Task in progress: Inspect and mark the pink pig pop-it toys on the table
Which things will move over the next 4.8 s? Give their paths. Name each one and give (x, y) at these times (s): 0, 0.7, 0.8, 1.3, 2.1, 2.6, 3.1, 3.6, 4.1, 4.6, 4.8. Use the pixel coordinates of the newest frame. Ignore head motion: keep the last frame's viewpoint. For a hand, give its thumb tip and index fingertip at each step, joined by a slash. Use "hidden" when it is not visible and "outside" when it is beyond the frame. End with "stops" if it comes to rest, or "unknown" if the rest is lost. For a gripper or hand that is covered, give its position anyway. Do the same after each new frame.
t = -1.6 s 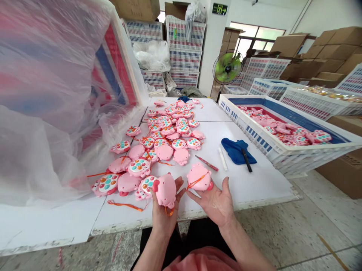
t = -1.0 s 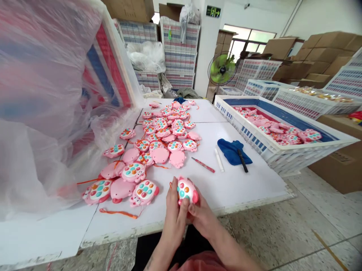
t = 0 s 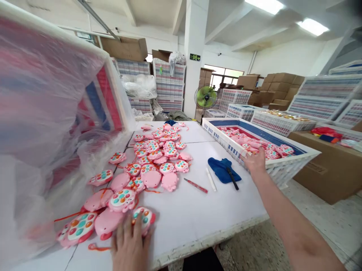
pink pig pop-it toy: (143, 219) (176, 205) (175, 212) (175, 216) (178, 215) (177, 214) (180, 216) (194, 190) (190, 189) stops
pink pig pop-it toy: (123, 199) (123, 199) (123, 199) (123, 199) (123, 199) (123, 199) (123, 199) (137, 199) (162, 217) (173, 216) (171, 218)
left hand: (148, 228)/(141, 215) (168, 215)/(160, 202) (166, 214)/(162, 202) (173, 217)/(172, 205) (177, 222)/(171, 201) (181, 224)/(171, 202) (168, 214)/(159, 195) (139, 203)/(138, 194) (149, 213)/(163, 204) (169, 224)/(164, 203) (172, 227)/(164, 203)
right hand: (256, 146)/(250, 145) (181, 212)/(179, 195) (179, 212)/(177, 204) (178, 213)/(175, 206) (180, 212)/(177, 206) (187, 205)/(178, 202) (183, 207)/(181, 203) (193, 198)/(203, 183) (169, 232)/(170, 203) (181, 207)/(176, 202) (178, 210)/(174, 204)

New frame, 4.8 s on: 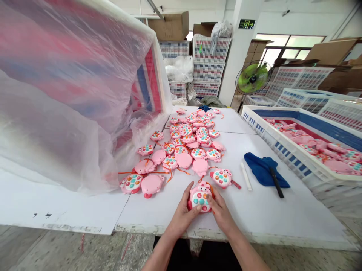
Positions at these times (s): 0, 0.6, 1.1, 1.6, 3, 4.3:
pink pig pop-it toy: (201, 198) (200, 200) (200, 202) (204, 218) (209, 232) (211, 229)
pink pig pop-it toy: (152, 184) (152, 184) (152, 184) (180, 189) (195, 196) (204, 193)
left hand: (201, 206)/(194, 183) (204, 208)/(193, 183) (185, 195)/(179, 180) (171, 183)/(174, 180) (199, 208)/(190, 181) (197, 179)/(195, 185)
right hand: (208, 193)/(203, 186) (212, 192)/(203, 187) (205, 197)/(201, 186) (206, 196)/(206, 208) (200, 205)/(194, 203) (209, 192)/(194, 196)

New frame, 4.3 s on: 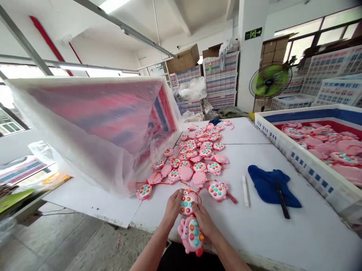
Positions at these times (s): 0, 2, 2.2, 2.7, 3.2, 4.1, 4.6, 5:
pink pig pop-it toy: (217, 190) (217, 190) (217, 190) (208, 192) (197, 189) stops
left hand: (185, 189)/(187, 195) (167, 187)/(166, 180) (191, 188)/(192, 179) (198, 180)/(201, 175) (189, 174)/(194, 173) (200, 192)/(196, 176) (197, 182)/(198, 180) (192, 179)/(198, 177)
right hand: (193, 201)/(185, 205) (271, 143)/(272, 144) (225, 180)/(229, 167) (207, 197)/(210, 183) (203, 179)/(203, 178) (207, 181)/(205, 180) (201, 183)/(200, 178) (201, 184)/(201, 178)

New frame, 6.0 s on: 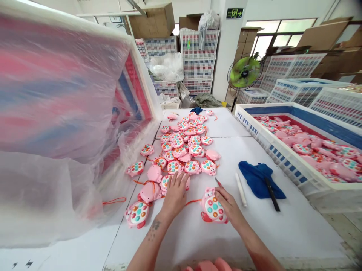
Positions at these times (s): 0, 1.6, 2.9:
pink pig pop-it toy: (214, 206) (197, 227) (196, 216)
pink pig pop-it toy: (183, 181) (201, 197) (214, 219)
left hand: (184, 191)/(189, 175) (207, 210)/(196, 182) (202, 232)/(195, 195)
right hand: (215, 193)/(210, 194) (211, 189)/(203, 186) (215, 215)/(217, 207)

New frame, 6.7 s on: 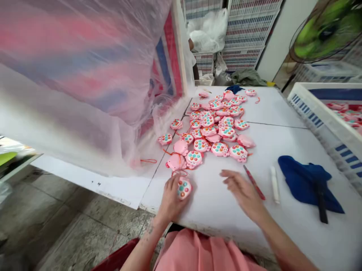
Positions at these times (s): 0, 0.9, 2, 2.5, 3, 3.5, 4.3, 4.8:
pink pig pop-it toy: (183, 187) (218, 184) (230, 188) (233, 200) (233, 200) (233, 200) hidden hidden
pink pig pop-it toy: (194, 159) (194, 159) (200, 159) (224, 179) (220, 184) (218, 185) (229, 189) hidden
left hand: (186, 193)/(181, 173) (223, 196)/(214, 171) (197, 167)/(202, 159) (209, 184)/(223, 182) (223, 192)/(216, 169) (222, 192)/(214, 169) (229, 192)/(223, 177) (199, 166)/(195, 153)
right hand: (226, 180)/(222, 173) (224, 184)/(221, 178) (231, 179)/(231, 170) (232, 173)/(225, 168) (227, 184)/(222, 174) (230, 180)/(220, 173) (235, 187)/(232, 178) unknown

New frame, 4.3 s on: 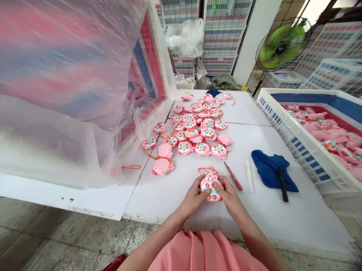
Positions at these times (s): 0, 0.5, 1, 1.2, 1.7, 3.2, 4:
pink pig pop-it toy: (162, 166) (162, 166) (162, 166) (177, 179) (182, 181) stops
pink pig pop-it toy: (165, 151) (165, 151) (167, 152) (181, 160) (185, 161) stops
pink pig pop-it toy: (148, 143) (148, 143) (156, 142) (167, 148) (173, 147) (173, 147) hidden
pink pig pop-it toy: (159, 127) (159, 127) (159, 127) (159, 127) (160, 127) (223, 177) (221, 169)
left hand: (211, 189)/(206, 176) (183, 168)/(179, 156) (166, 147)/(163, 142) (180, 156)/(176, 149) (167, 132)/(162, 125) unknown

